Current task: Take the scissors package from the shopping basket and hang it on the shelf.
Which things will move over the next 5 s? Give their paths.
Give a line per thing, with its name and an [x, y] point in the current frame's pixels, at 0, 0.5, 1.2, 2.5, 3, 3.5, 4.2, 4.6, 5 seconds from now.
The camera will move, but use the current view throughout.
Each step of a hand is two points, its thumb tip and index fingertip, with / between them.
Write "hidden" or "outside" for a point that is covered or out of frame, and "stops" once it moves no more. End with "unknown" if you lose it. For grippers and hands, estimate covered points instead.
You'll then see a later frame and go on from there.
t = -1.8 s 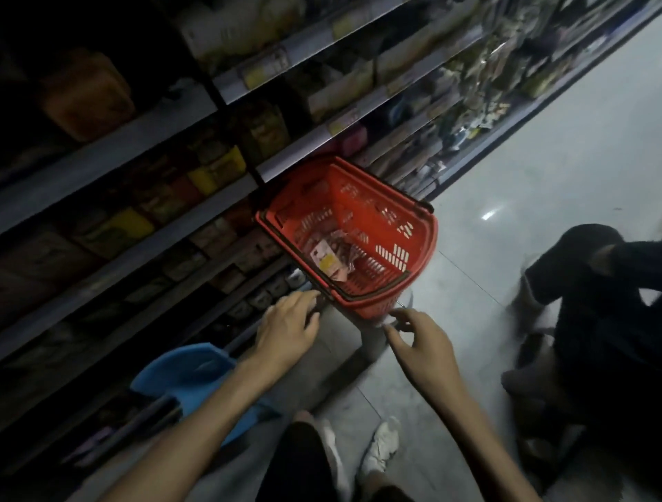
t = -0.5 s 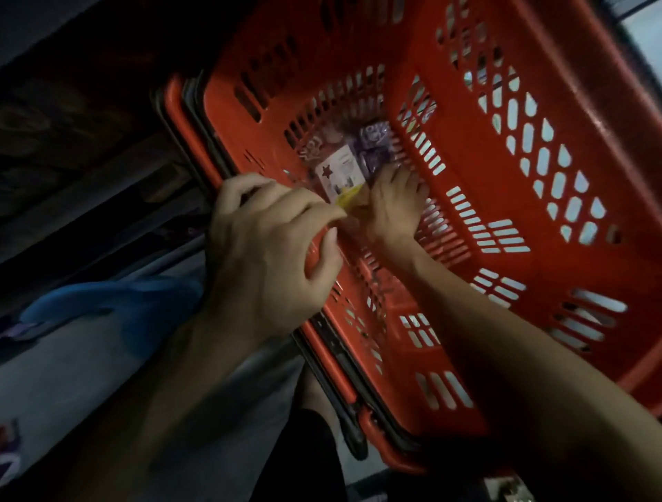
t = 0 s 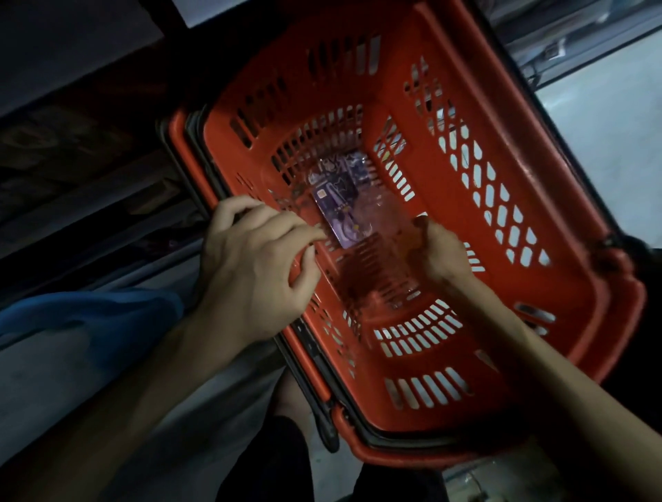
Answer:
pink scissors package: [391, 230] [375, 258] [373, 261] [379, 277] [565, 408] hidden hidden hidden hidden
pink scissors package: hidden [352, 240] [352, 240] [368, 279] outside hidden hidden hidden hidden
left hand: [310, 241]/[318, 235] [310, 241]/[317, 238] [310, 240]/[319, 236] [306, 245]/[313, 240] [315, 254]/[312, 248] outside unknown
right hand: [409, 242]/[413, 223] [381, 271]/[386, 241] [367, 264]/[373, 258] [384, 282]/[390, 269] [511, 329]/[529, 307] outside unknown

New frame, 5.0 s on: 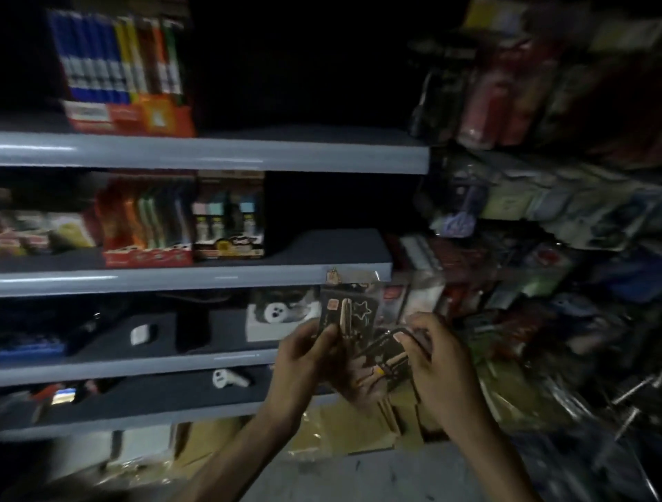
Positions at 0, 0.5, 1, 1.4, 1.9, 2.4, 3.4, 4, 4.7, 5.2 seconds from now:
pink scissors package: [387, 364] [513, 333] [518, 319] [524, 297] [518, 275] [502, 258] [501, 260] [490, 262] [481, 266] [500, 267]
pink scissors package: [349, 326] [481, 261] [502, 263] [516, 253] [510, 228] [499, 218] [486, 215] [480, 201] [467, 203] [478, 204]
left hand: [335, 324]/[343, 334] [435, 268]/[435, 277] [461, 267]/[465, 277] [483, 211]/[468, 198] [502, 201]/[495, 177] [487, 210]/[489, 177] [468, 227]/[455, 218] [461, 211]/[453, 208] [449, 217]/[444, 214] [494, 247]/[485, 246]
right hand: [401, 333]/[406, 333] [522, 276]/[524, 294] [501, 241]/[495, 247] [511, 231]/[506, 231] [504, 211]/[502, 212] [503, 193]/[496, 196] [492, 199]/[489, 212] [482, 203]/[487, 208] [473, 206]/[474, 208] [505, 210]/[494, 221]

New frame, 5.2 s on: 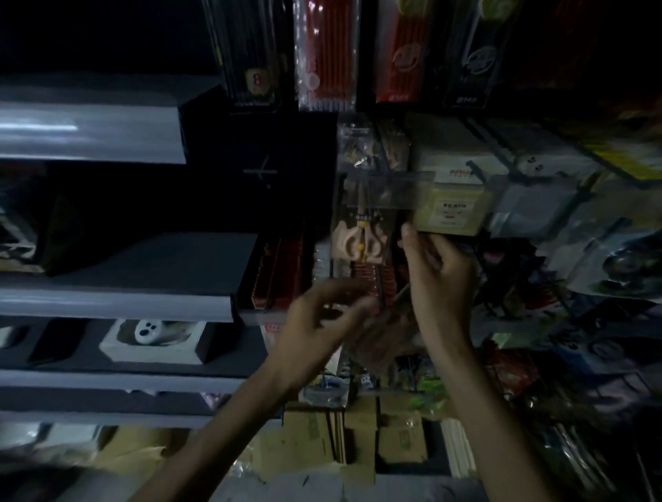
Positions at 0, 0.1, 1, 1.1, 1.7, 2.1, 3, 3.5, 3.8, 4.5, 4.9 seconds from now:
pink scissors package: [383, 333] [375, 324] [375, 333] [377, 330] [403, 309] [409, 332] [386, 260] [377, 244] stops
left hand: [368, 298]/[370, 288] [381, 323]/[378, 314] [336, 316]/[345, 303] [340, 300]/[348, 294] [322, 237]/[327, 219] [335, 216]/[343, 205] [333, 207]/[353, 152] [310, 218]/[345, 152] [310, 219]/[343, 152] [329, 235]/[362, 185] [341, 260]/[332, 231]
right hand: [412, 227]/[401, 245] [392, 225]/[384, 244] [398, 285]/[391, 276] [397, 284]/[390, 274] [424, 267]/[422, 260] [430, 289]/[434, 277] [401, 219]/[396, 216] [398, 197]/[395, 193] [396, 196]/[394, 193] [394, 198]/[392, 203] [399, 200]/[397, 211]

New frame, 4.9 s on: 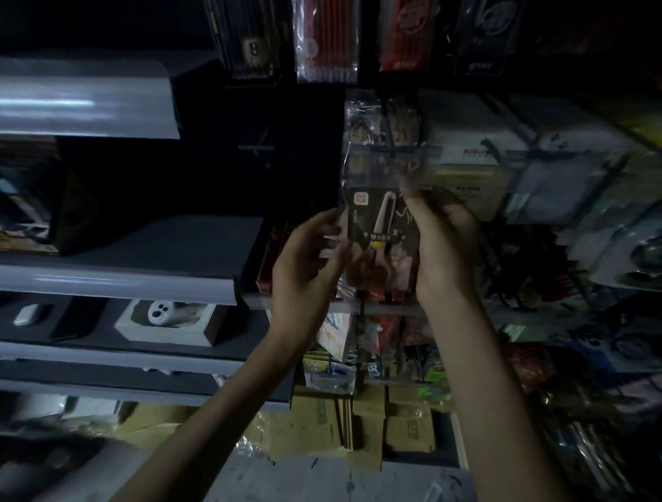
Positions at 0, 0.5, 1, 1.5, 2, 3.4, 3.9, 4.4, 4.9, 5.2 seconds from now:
pink scissors package: [381, 230] [386, 225] [381, 205] [374, 195] [377, 195] [379, 196] [375, 201] [367, 210] hidden hidden
left hand: [342, 245]/[334, 215] [351, 246]/[350, 237] [351, 223]/[350, 219] [341, 211]/[338, 205] [359, 221]/[359, 214] [365, 217]/[368, 217] [354, 239]/[337, 208] [272, 373]/[263, 340] outside outside
right hand: [404, 182]/[401, 194] [408, 231]/[425, 218] [395, 212]/[415, 203] [387, 206]/[412, 200] [377, 220]/[410, 194] [381, 217]/[408, 196] [386, 238]/[413, 208] [332, 350]/[343, 300] outside outside

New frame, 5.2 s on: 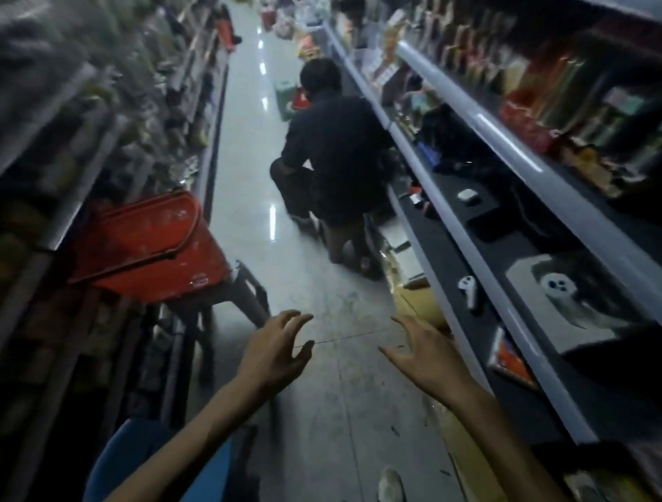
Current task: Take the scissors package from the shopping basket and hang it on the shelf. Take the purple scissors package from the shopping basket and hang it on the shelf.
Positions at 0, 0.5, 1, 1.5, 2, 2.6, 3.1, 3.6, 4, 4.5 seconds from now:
purple scissors package: hidden hidden [166, 270] [166, 270] [166, 270] [176, 272] [178, 257] [182, 253] [199, 271] [194, 273]
left hand: [311, 344]/[309, 321] [206, 315]/[203, 298] [135, 267]/[133, 263] [121, 251]/[118, 253] [134, 253]/[135, 268] [131, 251]/[135, 263] [132, 253]/[134, 264] stops
right hand: [379, 344]/[392, 314] [262, 280]/[264, 266] [186, 242]/[186, 238] [154, 219]/[171, 224] [174, 272]/[176, 266] [176, 269]/[184, 260] [161, 257]/[173, 255] [172, 250]/[177, 251] [183, 277]/[196, 274] [187, 270]/[191, 270]

